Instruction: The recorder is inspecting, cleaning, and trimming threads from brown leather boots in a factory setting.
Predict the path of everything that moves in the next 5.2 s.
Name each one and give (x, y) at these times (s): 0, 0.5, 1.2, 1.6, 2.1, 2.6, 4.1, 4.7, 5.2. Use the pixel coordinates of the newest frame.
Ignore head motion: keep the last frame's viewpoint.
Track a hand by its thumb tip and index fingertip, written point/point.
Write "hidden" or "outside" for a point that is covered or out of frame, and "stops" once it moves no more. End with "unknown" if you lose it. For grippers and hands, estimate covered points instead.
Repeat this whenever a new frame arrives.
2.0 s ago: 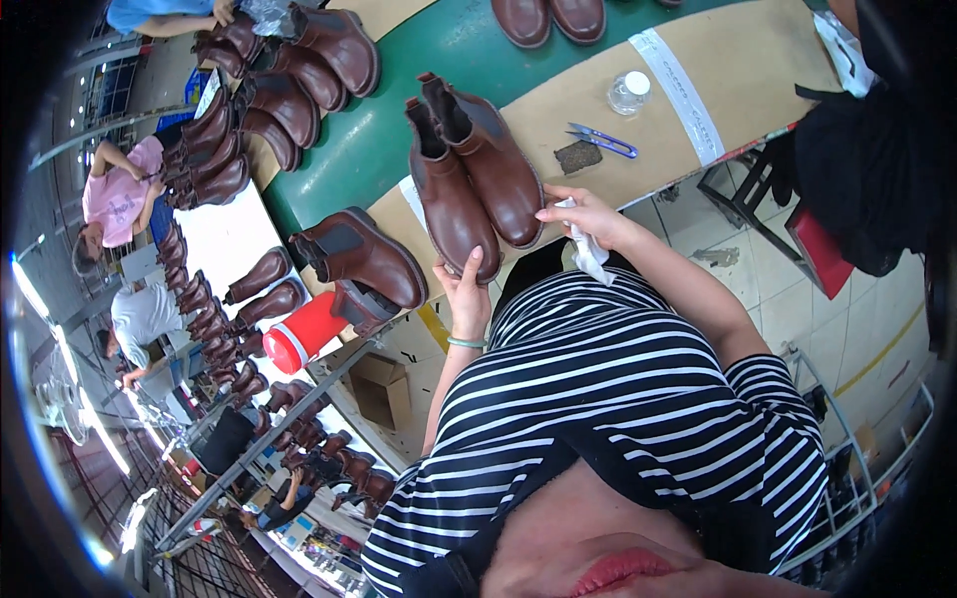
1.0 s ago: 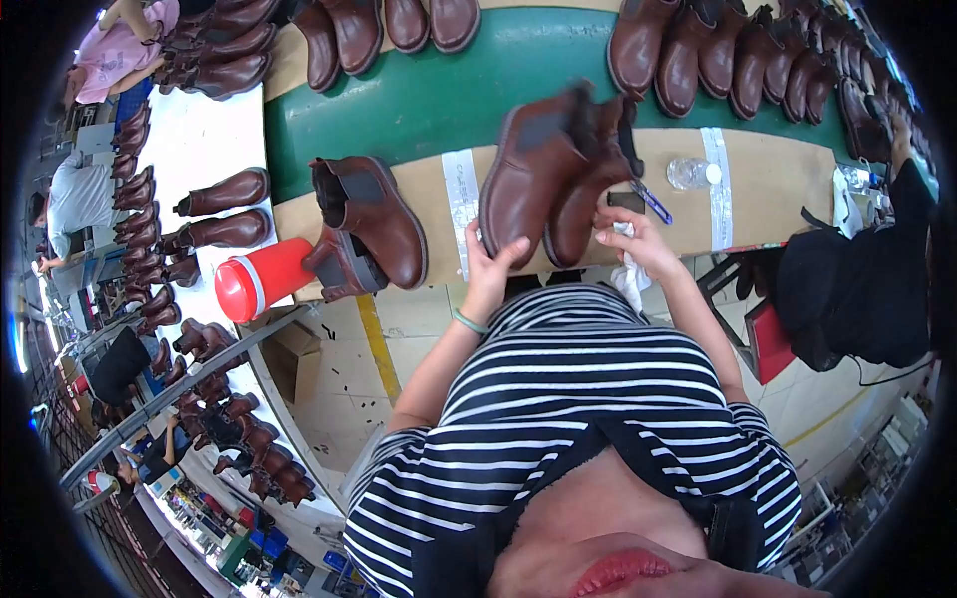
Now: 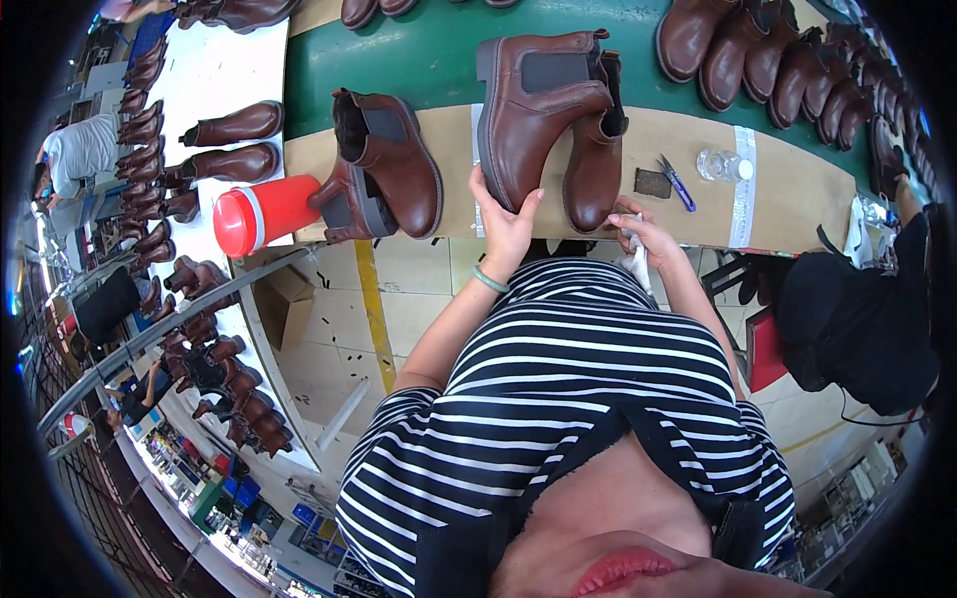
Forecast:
brown leather boot: (528, 112) (494, 133) (506, 130) stops
brown leather boot: (595, 157) (601, 138) stops
white cloth: (639, 259) (642, 261) (708, 231) (612, 254) (556, 230) (544, 232) (544, 246) (543, 242) (548, 234)
small brown scrubbing pad: (652, 184) (652, 184) (655, 184) (573, 208) (520, 165) (510, 165) (524, 209) (520, 194) (522, 180)
left hand: (540, 192)/(482, 160) (517, 205)/(463, 187) (532, 211)/(500, 162) (532, 203)/(466, 166) (532, 208)/(467, 168) (532, 210)/(467, 167) stops
right hand: (614, 218)/(609, 199) (626, 222)/(610, 209) (667, 199)/(673, 173) (582, 216)/(586, 192) (524, 177)/(532, 155) (517, 184)/(521, 163) (523, 202)/(525, 187) (527, 207)/(531, 194) (523, 191)/(529, 180)

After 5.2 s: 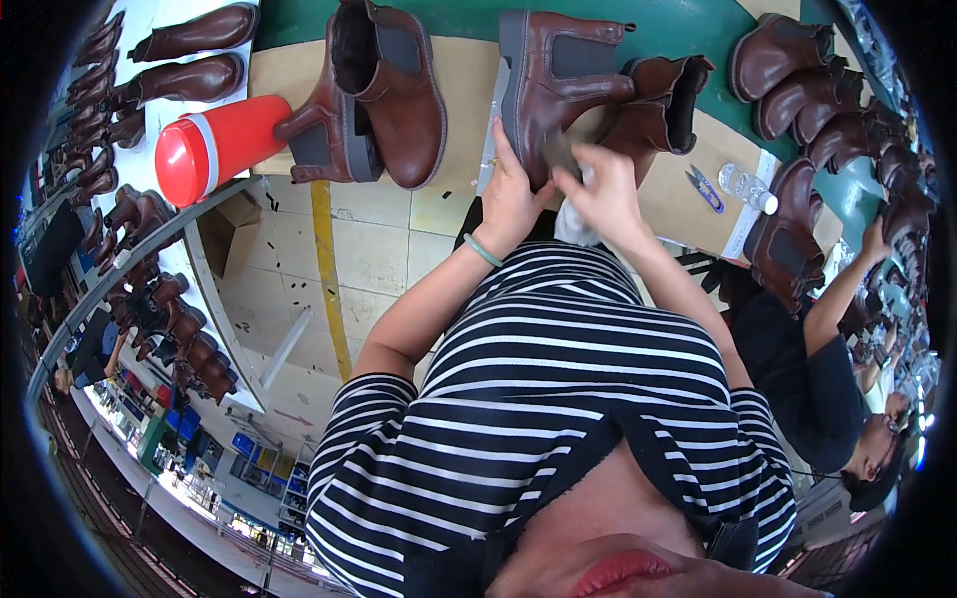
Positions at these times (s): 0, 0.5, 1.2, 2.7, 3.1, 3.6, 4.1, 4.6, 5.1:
brown leather boot: (547, 87) (550, 80) (551, 83) (552, 79) (553, 72) (546, 80) (527, 66) (527, 63) (489, 58)
brown leather boot: (649, 120) (649, 120) (649, 120) (649, 120) (649, 120) (649, 120) (649, 120) (630, 127) (663, 164)
white cloth: (574, 220) (567, 183) (570, 190) (621, 160) (621, 152) (715, 232) (649, 261) (595, 237) (703, 215)
small brown scrubbing pad: (559, 152) (547, 107) (548, 113) (548, 113) (547, 102) (682, 174) (673, 194) stops
left hand: (547, 187)/(491, 122) (551, 184)/(494, 119) (550, 188)/(492, 119) (551, 186)/(492, 118) (547, 176)/(490, 113) (546, 139)/(496, 80) (487, 100)/(467, 89) (536, 143)/(475, 96) (470, 136)/(498, 119)
right hand: (557, 165)/(564, 152) (547, 135)/(557, 114) (554, 145)/(558, 130) (549, 141)/(555, 124) (546, 129)/(554, 119) (674, 198)/(680, 172) (644, 230)/(639, 212) (597, 200)/(599, 171) (641, 175)/(672, 121)

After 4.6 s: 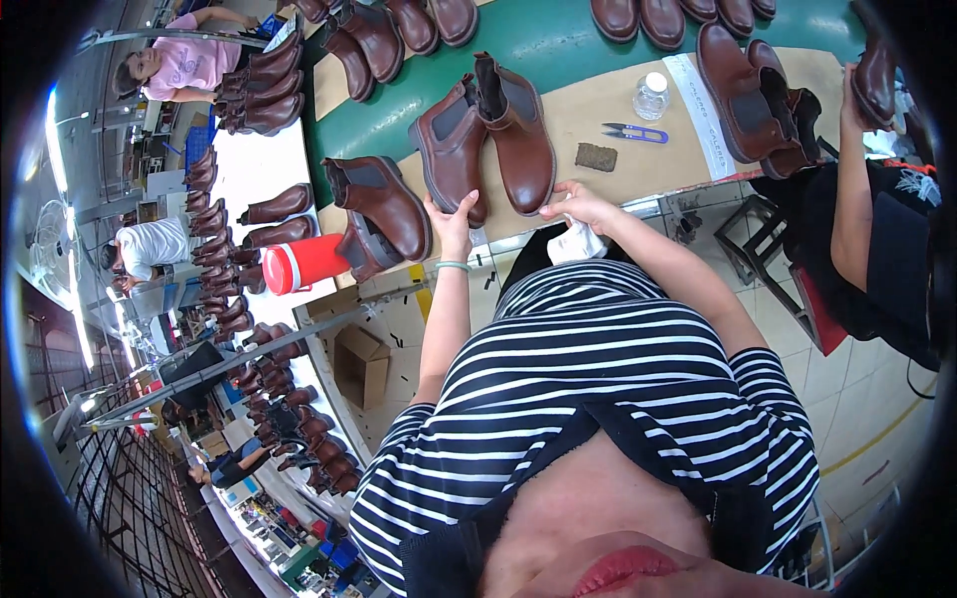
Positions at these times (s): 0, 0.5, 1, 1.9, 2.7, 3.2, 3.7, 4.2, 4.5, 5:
brown leather boot: (452, 149) (431, 161) (494, 158) (496, 35) (527, 19) stops
brown leather boot: (519, 139) (505, 141) (489, 133) (530, 21) (569, 2) stops
brown leather boot: (414, 22) (414, 22) (414, 22) (414, 22) (447, 11) (410, 65) (477, 189) (487, 205) stops
brown leather boot: (453, 18) (453, 18) (453, 18) (453, 18) outside (454, 59) (502, 159) (502, 179) (505, 178) (512, 178)
white cloth: (576, 242) (581, 147) (560, 139) (554, 33) (548, 123) (568, 106) (574, 151) (523, 137) (522, 123) (524, 120)
left hand: (473, 194)/(433, 188) (434, 212)/(456, 195) (470, 209)/(472, 195) (471, 80)/(462, 74) outside (427, 37)/(419, 33) (506, 169)/(498, 170) (455, 130)/(436, 112) (474, 111)/(468, 109) (443, 142)/(428, 124)
right hand: (543, 208)/(551, 189) (514, 161)/(484, 112) (502, 156)/(464, 95) (507, 14)/(519, 0) (549, 88)/(542, 84) (551, 64)/(546, 53) (542, 106)/(537, 94) (487, 107)/(493, 101) (486, 96)/(495, 91) (483, 96)/(491, 89)

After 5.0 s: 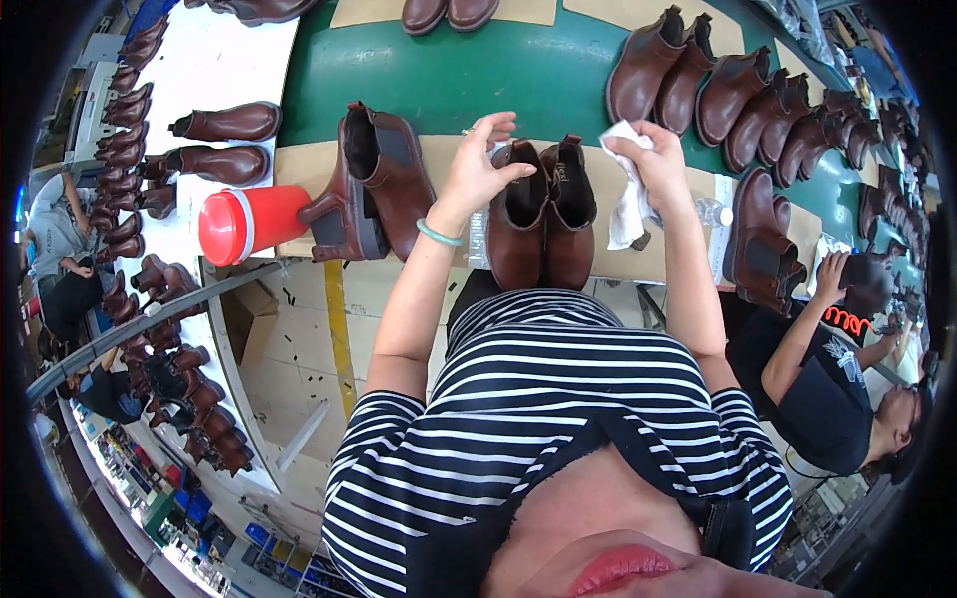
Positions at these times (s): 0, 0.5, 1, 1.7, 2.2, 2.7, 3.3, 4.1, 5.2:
brown leather boot: (516, 221) (515, 226) (519, 221) (507, 220) (482, 223) (477, 228) (487, 194) (470, 218) (533, 219)
brown leather boot: (568, 218) (568, 218) (568, 218) (568, 218) (568, 218) (568, 218) (568, 218) (568, 218) (544, 190)
white cloth: (628, 191) (547, 180) (563, 175) (643, 315) (625, 320) (620, 321) (627, 301) (621, 272) (558, 234)
left hand: (535, 162)/(524, 131) (517, 146)/(517, 139) (519, 147)/(519, 139) (468, 234)/(465, 251) (474, 262)/(476, 263) (470, 256)/(466, 260) (476, 255)/(442, 239) (464, 270)/(442, 264) (540, 181)/(532, 155)
right hand: (603, 143)/(607, 137) (524, 135)/(536, 120) (538, 132)/(545, 119) (627, 275)/(616, 271) (607, 281)/(596, 280) (603, 282)/(587, 284) (612, 264)/(603, 263) (607, 228)/(604, 227) (552, 189)/(554, 185)

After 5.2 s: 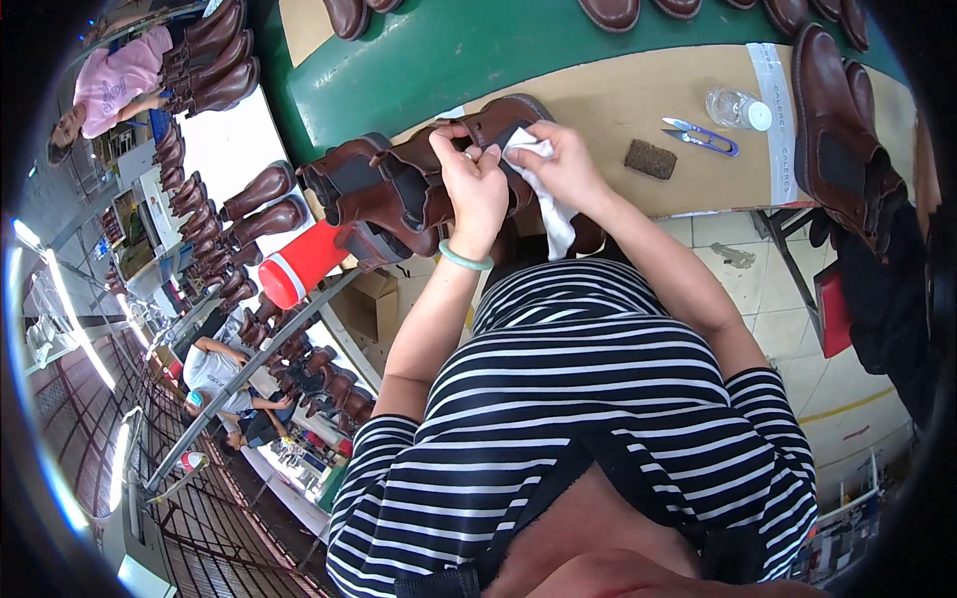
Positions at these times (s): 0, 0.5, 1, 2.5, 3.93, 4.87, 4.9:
brown leather boot: (516, 149) (547, 175) (547, 175) (594, 154) (629, 153) stops
white cloth: (547, 194) (651, 198) (681, 249) (741, 181) outside (774, 30) (774, 29)
blue thread snips: (703, 138) (703, 138) (703, 138) (691, 80) (671, 81) (689, 102) (689, 101)
left hand: (495, 149)/(466, 131) (428, 156)/(435, 138) (467, 224)/(462, 211) (568, 83)/(574, 71) (653, 84)/(662, 86) (662, 103)/(671, 107) (660, 102)/(669, 107)
right hand: (519, 148)/(526, 138) (622, 147)/(625, 139) (660, 213)/(648, 200) (691, 111)/(682, 57) (700, 75)/(664, 68) (719, 103)/(687, 92) (717, 101)/(685, 91)

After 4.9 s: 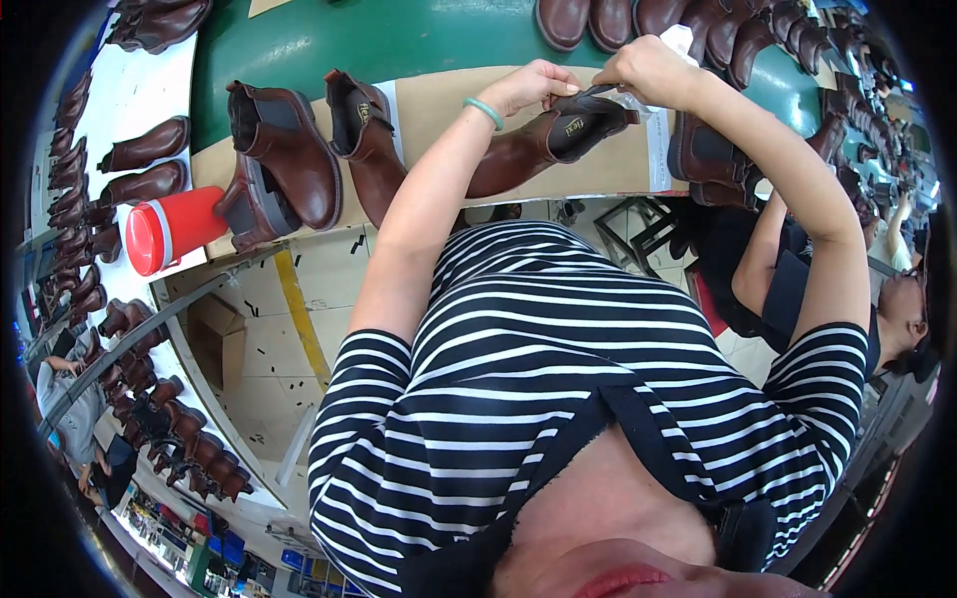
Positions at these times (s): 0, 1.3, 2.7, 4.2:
white cloth: (676, 40) (646, 108) (689, 93) (684, 93)
blue thread snips: (601, 90) (585, 52) (590, 92) (584, 89)
left hand: (577, 91)/(582, 97) (557, 84)/(563, 87) stops
right hand: (626, 86)/(602, 79) (577, 68)/(580, 54) (603, 101)/(594, 83) (605, 99)/(594, 87)

